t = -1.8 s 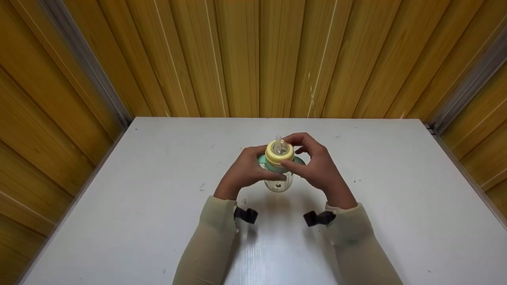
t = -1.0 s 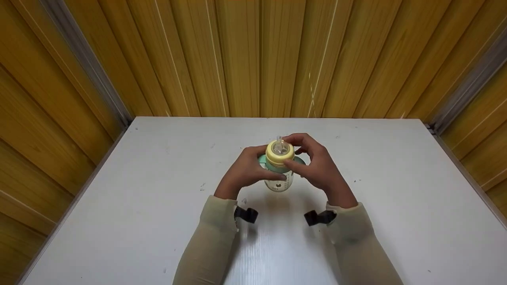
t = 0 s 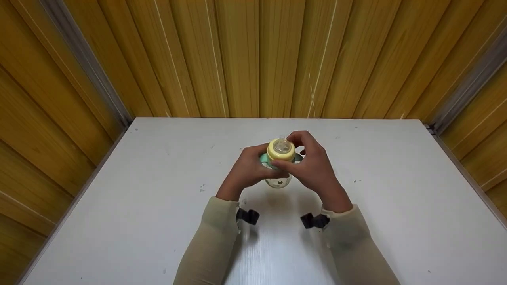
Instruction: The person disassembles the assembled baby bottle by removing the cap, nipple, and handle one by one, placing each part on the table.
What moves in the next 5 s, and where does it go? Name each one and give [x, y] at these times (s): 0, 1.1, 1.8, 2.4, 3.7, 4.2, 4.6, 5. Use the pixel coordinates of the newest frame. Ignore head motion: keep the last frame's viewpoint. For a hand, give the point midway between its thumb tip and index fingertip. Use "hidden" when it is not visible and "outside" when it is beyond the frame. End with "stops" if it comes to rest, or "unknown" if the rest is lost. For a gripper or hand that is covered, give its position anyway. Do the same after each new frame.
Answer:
yellow collar with clear nipple: [281, 149] [282, 150] [286, 146] [291, 144] [297, 143] [296, 145] stops
left hand: [291, 163] [291, 167] [288, 164] [284, 163] stops
right hand: [284, 155] [286, 153] [290, 150] [295, 147] [299, 144] [300, 148] stops

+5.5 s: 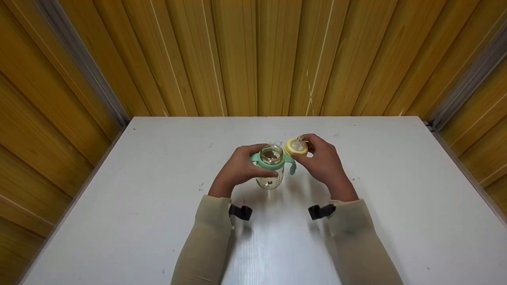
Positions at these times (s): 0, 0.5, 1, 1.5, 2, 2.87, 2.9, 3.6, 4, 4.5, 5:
yellow collar with clear nipple: [296, 147] [296, 150] [296, 151] [295, 152] [297, 154] [299, 158] [299, 158] [300, 160] [300, 162] stops
right hand: [299, 150] [299, 153] [299, 156] [300, 158] [300, 159] [302, 162] [302, 162] [303, 165] [303, 166] [302, 168] [303, 171]

